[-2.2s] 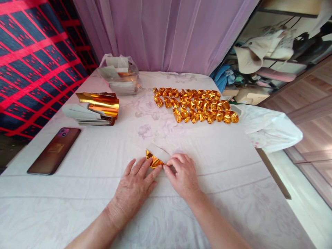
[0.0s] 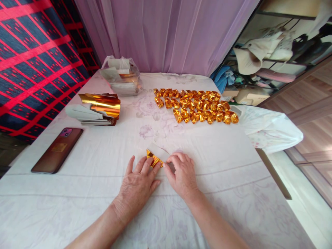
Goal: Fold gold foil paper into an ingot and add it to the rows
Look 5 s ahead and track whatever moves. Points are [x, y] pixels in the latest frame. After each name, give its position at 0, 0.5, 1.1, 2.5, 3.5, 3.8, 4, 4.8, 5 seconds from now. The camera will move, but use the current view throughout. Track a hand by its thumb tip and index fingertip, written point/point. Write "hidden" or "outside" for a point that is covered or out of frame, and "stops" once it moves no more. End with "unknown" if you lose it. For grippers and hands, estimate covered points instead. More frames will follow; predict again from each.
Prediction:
gold foil paper sheet: [157, 156] [157, 156] [157, 157] [156, 156] [156, 159] [156, 159] [156, 160] [157, 165] [157, 165]
left hand: [158, 177]/[160, 164] [157, 176]/[160, 163] [159, 177]/[163, 165] [151, 180]/[156, 167] [150, 173]/[156, 165] [145, 161]/[150, 156] [148, 161]/[151, 156] [151, 168]/[154, 161] [152, 169]/[154, 163]
right hand: [166, 163]/[167, 163] [168, 163]/[167, 163] [168, 163]/[167, 164] [162, 163]/[165, 162] [163, 168]/[159, 162] stops

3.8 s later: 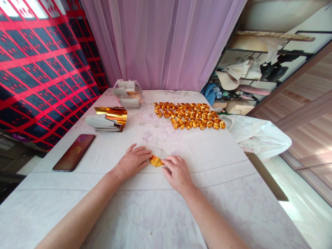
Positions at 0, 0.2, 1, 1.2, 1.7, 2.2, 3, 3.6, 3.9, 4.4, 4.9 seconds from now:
left hand: [148, 161]/[152, 157] [150, 161]/[153, 157] [153, 166]/[155, 161] [154, 167]/[156, 163] [153, 162]/[153, 163] [152, 160]/[151, 163] [151, 159]/[150, 163] [152, 160]/[149, 164] [152, 161]/[147, 166] [149, 163]/[151, 162] [150, 162]/[153, 163]
right hand: [164, 168]/[160, 162] [164, 168]/[161, 162] [164, 166]/[161, 163] [165, 166]/[161, 163] [165, 162]/[164, 163] [166, 160]/[165, 163] [167, 158]/[167, 159] [166, 157]/[167, 160] [166, 158]/[167, 161] [169, 159]/[165, 160] [160, 161]/[165, 159]

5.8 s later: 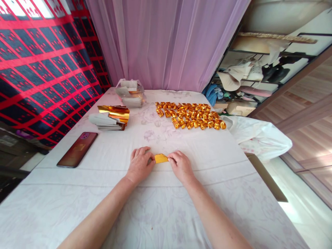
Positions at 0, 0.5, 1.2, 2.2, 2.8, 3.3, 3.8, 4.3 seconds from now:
left hand: [152, 161]/[154, 160] [146, 160]/[151, 159] [153, 161]/[155, 157] [149, 155]/[159, 150] [159, 176]/[162, 166] stops
right hand: [170, 158]/[167, 159] [171, 158]/[166, 158] [171, 158]/[166, 158] [174, 161]/[166, 159] [171, 163]/[162, 161] [166, 162]/[161, 162] [163, 162]/[162, 165] [164, 160]/[163, 162]

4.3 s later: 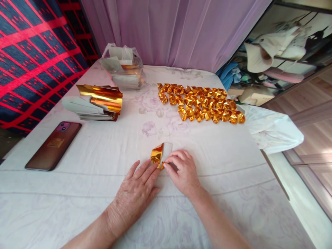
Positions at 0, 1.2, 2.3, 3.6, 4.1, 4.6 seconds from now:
left hand: [160, 185]/[161, 169] [161, 185]/[162, 170] [160, 184]/[162, 170] [158, 182]/[157, 178] [160, 183]/[162, 170] [160, 181]/[159, 171]
right hand: [166, 162]/[166, 164] [165, 161]/[166, 164] [169, 160]/[166, 161] [167, 161]/[164, 161] [170, 160]/[165, 159] [182, 158]/[175, 147]

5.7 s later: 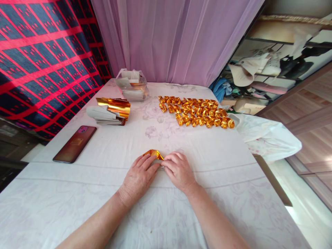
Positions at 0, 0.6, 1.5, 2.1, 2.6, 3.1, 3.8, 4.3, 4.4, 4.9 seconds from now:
left hand: [155, 171]/[159, 165] [152, 175]/[156, 169] [159, 181]/[159, 166] [159, 181]/[158, 164] [159, 181]/[159, 165] [159, 180]/[159, 164] [156, 181]/[157, 168] [155, 180]/[158, 168] [155, 181]/[158, 168] [141, 173]/[144, 166]

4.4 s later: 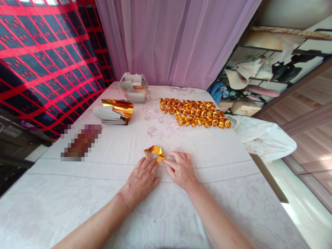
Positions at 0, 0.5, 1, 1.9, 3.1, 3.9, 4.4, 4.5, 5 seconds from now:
left hand: [157, 176]/[160, 164] [144, 168]/[146, 162] [143, 158]/[149, 153] [152, 155]/[152, 155] [150, 151]/[149, 152] [149, 149]/[149, 151] [149, 151]/[155, 149] [151, 150]/[155, 149] [157, 150]/[154, 149]
right hand: [167, 163]/[161, 161] [167, 164]/[162, 161] [165, 163]/[160, 158] [165, 156]/[163, 155] [167, 150]/[165, 152] [168, 148]/[165, 151] [164, 150]/[162, 150] stops

